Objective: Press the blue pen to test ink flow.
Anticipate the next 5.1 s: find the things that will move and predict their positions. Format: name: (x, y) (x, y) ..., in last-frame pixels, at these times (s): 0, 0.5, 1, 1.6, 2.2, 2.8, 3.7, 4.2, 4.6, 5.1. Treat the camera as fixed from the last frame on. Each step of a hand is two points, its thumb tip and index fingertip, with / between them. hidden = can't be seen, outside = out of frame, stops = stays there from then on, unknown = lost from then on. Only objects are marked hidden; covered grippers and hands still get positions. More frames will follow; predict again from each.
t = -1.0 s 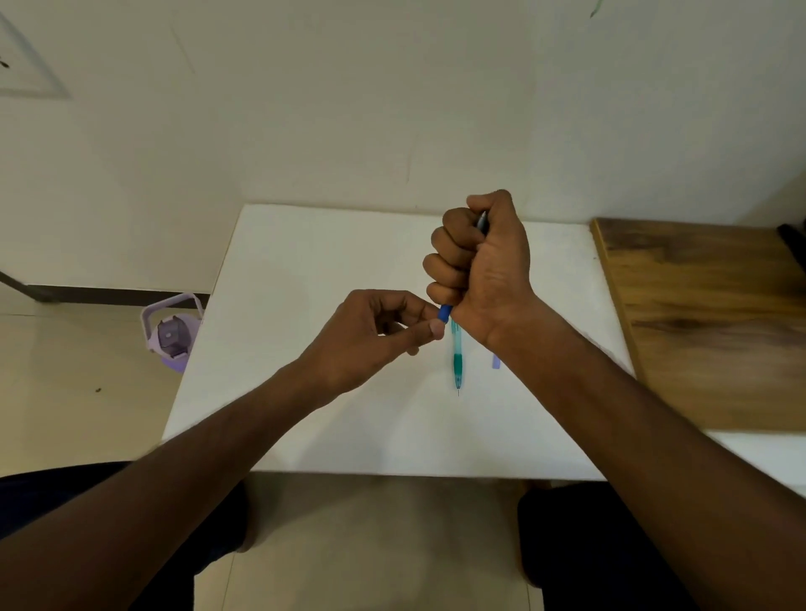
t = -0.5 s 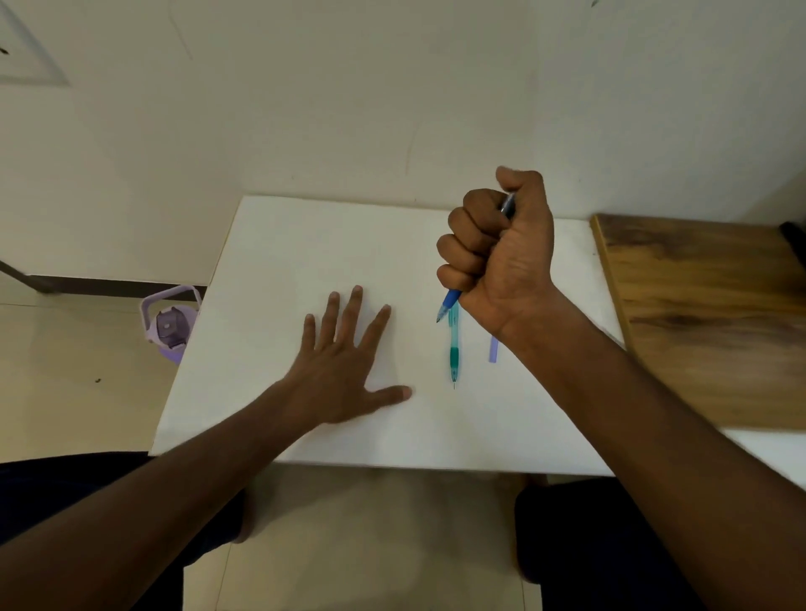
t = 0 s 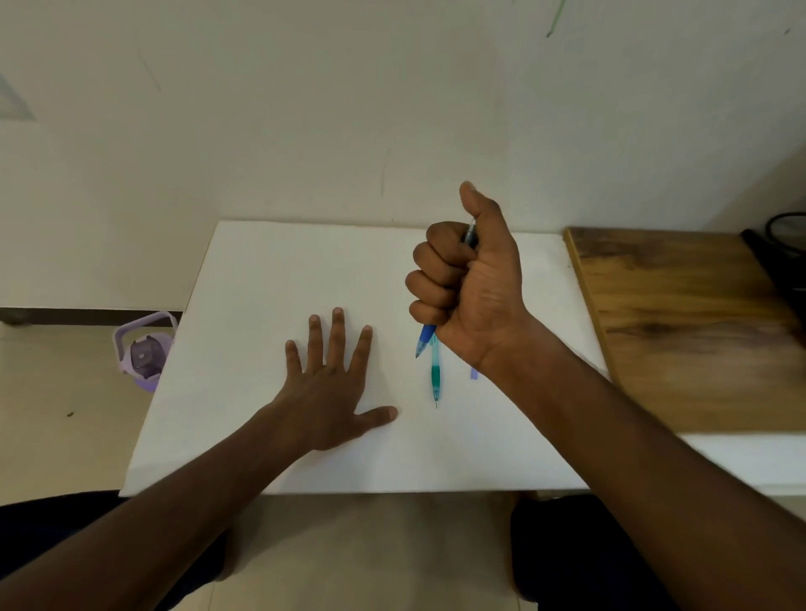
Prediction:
blue pen: (446, 290) (447, 291) (452, 294) (447, 293) (443, 297) (450, 292) (452, 291) (453, 289) (455, 290) (468, 280)
left hand: (396, 412)/(365, 325) (410, 409)/(371, 304) (408, 425)/(388, 324) (406, 424)/(385, 323) (407, 422)/(385, 322) (408, 423)/(386, 324) (406, 424)/(385, 323) (404, 423)/(383, 324) (395, 406)/(384, 329) (333, 308)/(412, 335)
right hand: (455, 205)/(475, 268) (453, 213)/(476, 269) (462, 222)/(487, 268) (465, 224)/(472, 271) (458, 229)/(468, 271) (469, 213)/(474, 271) (468, 219)/(478, 268) (471, 220)/(483, 264) (480, 216)/(481, 263) (507, 224)/(502, 258)

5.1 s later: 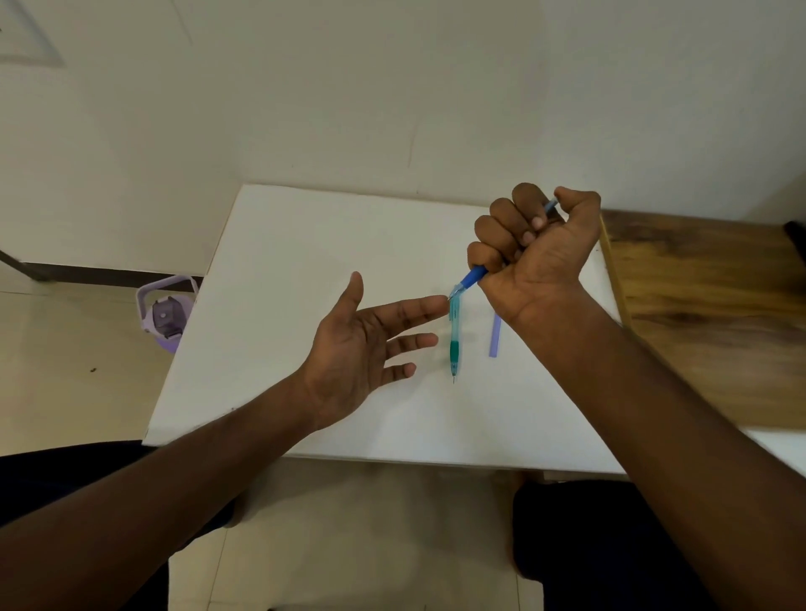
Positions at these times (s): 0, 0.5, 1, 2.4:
blue pen: (501, 249) (499, 249) (451, 306) (425, 332)
left hand: (357, 274)/(435, 307) (370, 270)/(450, 310) (445, 283)/(441, 304) (402, 294)/(392, 258)
right hand: (545, 195)/(538, 229) (542, 189)/(521, 219) (450, 248)/(435, 259) (428, 285)/(449, 249)

